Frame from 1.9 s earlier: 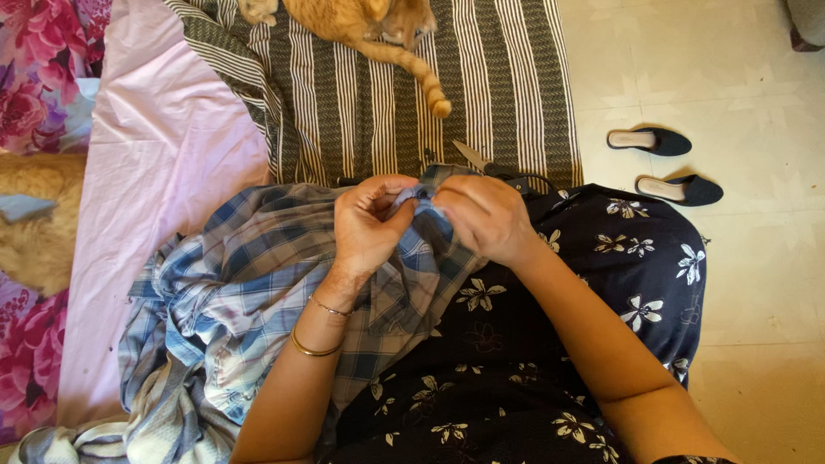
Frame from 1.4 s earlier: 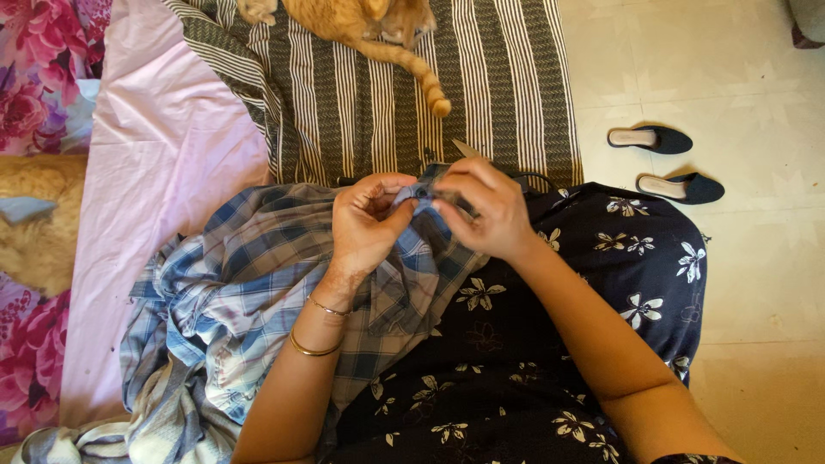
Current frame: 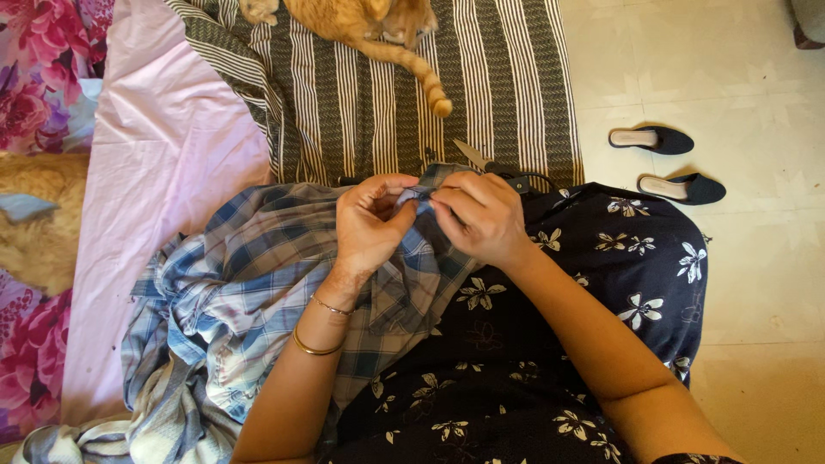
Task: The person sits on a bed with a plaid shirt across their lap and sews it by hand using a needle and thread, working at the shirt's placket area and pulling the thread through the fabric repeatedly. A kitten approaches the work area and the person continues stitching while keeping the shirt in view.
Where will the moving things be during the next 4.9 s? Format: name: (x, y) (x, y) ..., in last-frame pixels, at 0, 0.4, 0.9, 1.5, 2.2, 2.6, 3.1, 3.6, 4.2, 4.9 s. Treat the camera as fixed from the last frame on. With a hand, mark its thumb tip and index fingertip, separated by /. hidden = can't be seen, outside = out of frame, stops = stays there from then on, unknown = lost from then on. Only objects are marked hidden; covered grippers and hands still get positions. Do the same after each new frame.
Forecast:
sewing needle with thread: hidden hidden hidden hidden (454, 196) (489, 201) hidden hidden hidden hidden
left hand: (413, 204)/(414, 181) (413, 202)/(414, 181) (413, 204)/(414, 184) (416, 207)/(420, 185) (406, 200)/(408, 181) (406, 200)/(407, 180) (419, 212)/(430, 195) (427, 220)/(435, 209) (418, 216)/(429, 197) (419, 208)/(427, 191)
right hand: (435, 200)/(437, 195) (436, 202)/(439, 191) (455, 185)/(459, 186) (437, 199)/(437, 193) (472, 195)/(476, 193) (513, 211)/(503, 203) (447, 207)/(427, 198) (507, 156)/(492, 139) (486, 170)/(470, 157) (443, 205)/(437, 196)

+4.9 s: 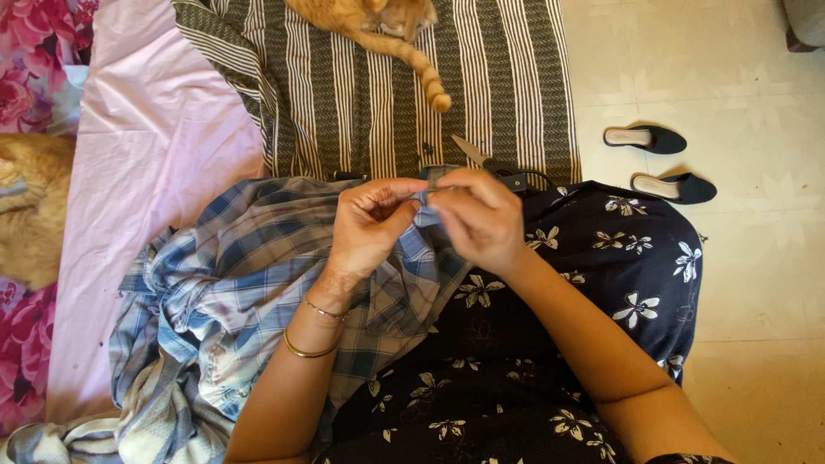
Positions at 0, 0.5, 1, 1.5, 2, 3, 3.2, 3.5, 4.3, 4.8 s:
left hand: (416, 204)/(424, 187) (414, 202)/(422, 184) (411, 199)/(417, 179) (416, 205)/(424, 188) (414, 200)/(420, 183) (414, 200)/(418, 178) (415, 201)/(417, 181) (413, 199)/(415, 179) (424, 209)/(428, 189) (427, 214)/(437, 198)
right hand: (441, 202)/(435, 193) (432, 199)/(440, 191) (444, 200)/(445, 188) (452, 195)/(458, 193) (438, 207)/(441, 199) (437, 212)/(441, 195) (442, 199)/(445, 193) (451, 201)/(455, 198) (464, 192)/(439, 167) (463, 195)/(442, 191)

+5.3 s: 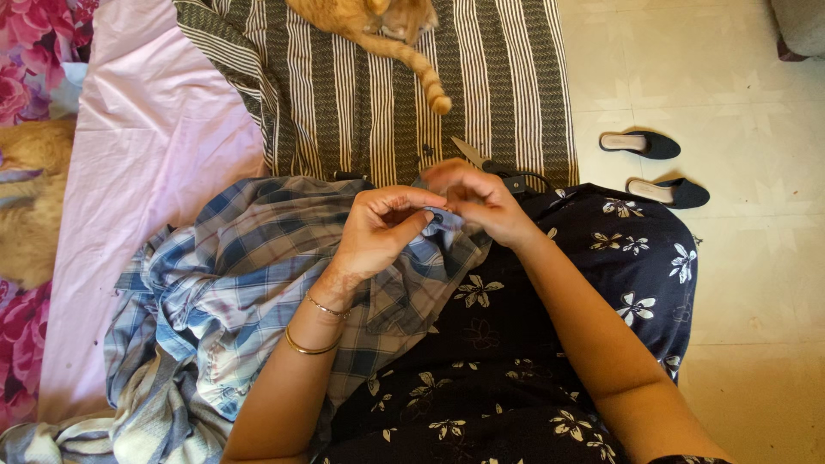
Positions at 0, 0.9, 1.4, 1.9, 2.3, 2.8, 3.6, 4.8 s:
sewing needle with thread: hidden hidden hidden hidden (467, 219) (466, 218) hidden (447, 206)
left hand: (427, 217)/(440, 201) (436, 227)/(453, 224) (454, 236)/(463, 225) (435, 209)/(440, 196) (432, 218)/(449, 202) (435, 213)/(446, 203) (434, 222)/(444, 211) (417, 223)/(414, 221)
right hand: (452, 213)/(431, 188) (477, 166)/(506, 187) (468, 172)/(485, 188) (460, 177)/(488, 191) (471, 165)/(494, 186) (461, 172)/(486, 192) (459, 172)/(484, 193) (465, 195)/(457, 193)

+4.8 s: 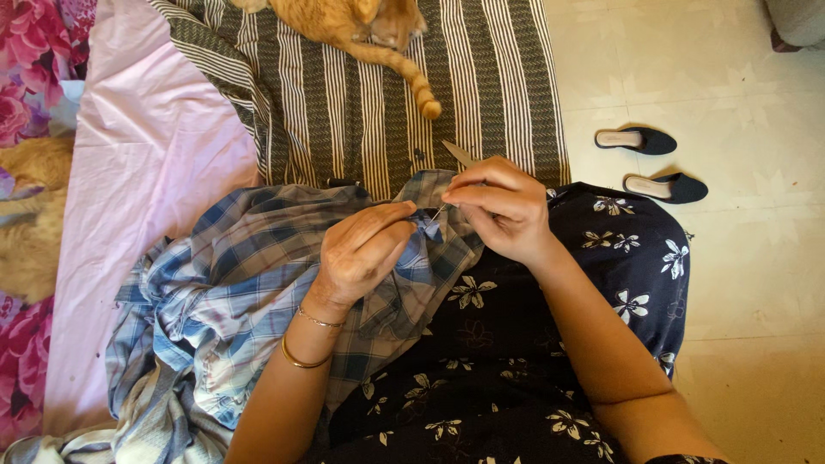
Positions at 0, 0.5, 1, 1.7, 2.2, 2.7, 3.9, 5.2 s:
sewing needle with thread: (440, 209) (445, 200) (448, 199) (437, 207) (431, 212) (424, 209) (422, 241) (426, 201)
left hand: (410, 227)/(406, 225) (412, 229)/(405, 230) (412, 230)/(406, 232) (410, 225)/(402, 230) (414, 227)/(406, 230) (404, 205)/(381, 188) (394, 197)/(394, 178) (405, 210)/(403, 183)
right hand: (457, 198)/(448, 196) (473, 187)/(463, 185) (475, 188)/(464, 184) (463, 199)/(451, 193) (454, 213)/(443, 207) (449, 211)/(442, 202) (442, 239)/(443, 233) (452, 207)/(448, 198)

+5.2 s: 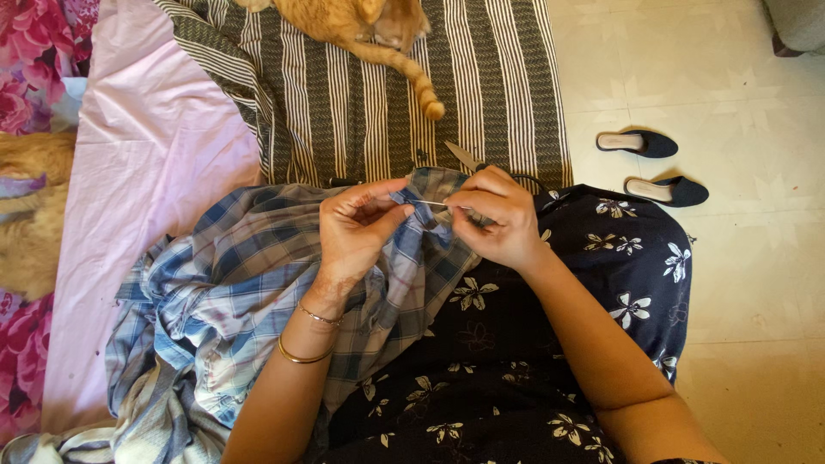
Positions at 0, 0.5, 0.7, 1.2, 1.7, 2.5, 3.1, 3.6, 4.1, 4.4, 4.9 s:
sewing needle with thread: (428, 202) (424, 211) (418, 212) (517, 171) (626, 126) (431, 212) (426, 212) (424, 206) (421, 208) (432, 204) (452, 197)
left hand: (407, 211)/(405, 183) (418, 219)/(417, 194) (421, 222)/(422, 196) (424, 225)/(431, 200) (419, 224)/(424, 200) (413, 217)/(417, 196) (416, 218)/(418, 198) (414, 214)/(413, 191) (421, 219)/(422, 196) (428, 226)/(434, 202) (424, 227)/(430, 204)
right hand: (454, 208)/(450, 199) (438, 213)/(434, 201) (435, 215)/(425, 202) (456, 210)/(453, 206) (643, 122)/(641, 112) (448, 215)/(441, 205) (444, 220)/(437, 211) (445, 214)/(439, 198) (439, 214)/(434, 199) (431, 225)/(429, 215) (477, 195)/(466, 190)

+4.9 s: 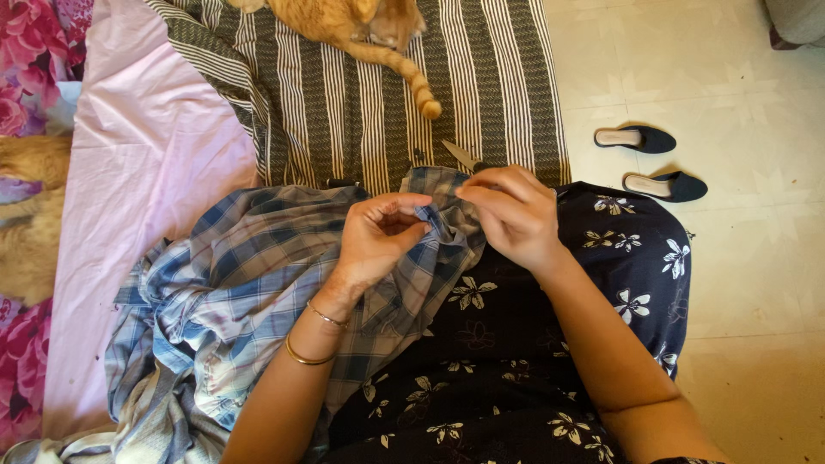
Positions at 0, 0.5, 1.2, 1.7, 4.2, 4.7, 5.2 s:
blue plaid shirt: (285, 287) (286, 287) (285, 288) (285, 288) (323, 206) (334, 218) (349, 233)
sewing needle with thread: (450, 196) (442, 209) (444, 221) hidden hidden hidden hidden
left hand: (423, 227)/(428, 203) (420, 225)/(423, 200) (422, 220)/(428, 196) (419, 214)/(422, 199) (275, 163)/(265, 158) (272, 181)/(269, 177) (304, 202)/(306, 193)
right hand: (475, 194)/(464, 189) (462, 205)/(453, 202) (456, 223)/(441, 211) (494, 186)/(482, 190) unknown

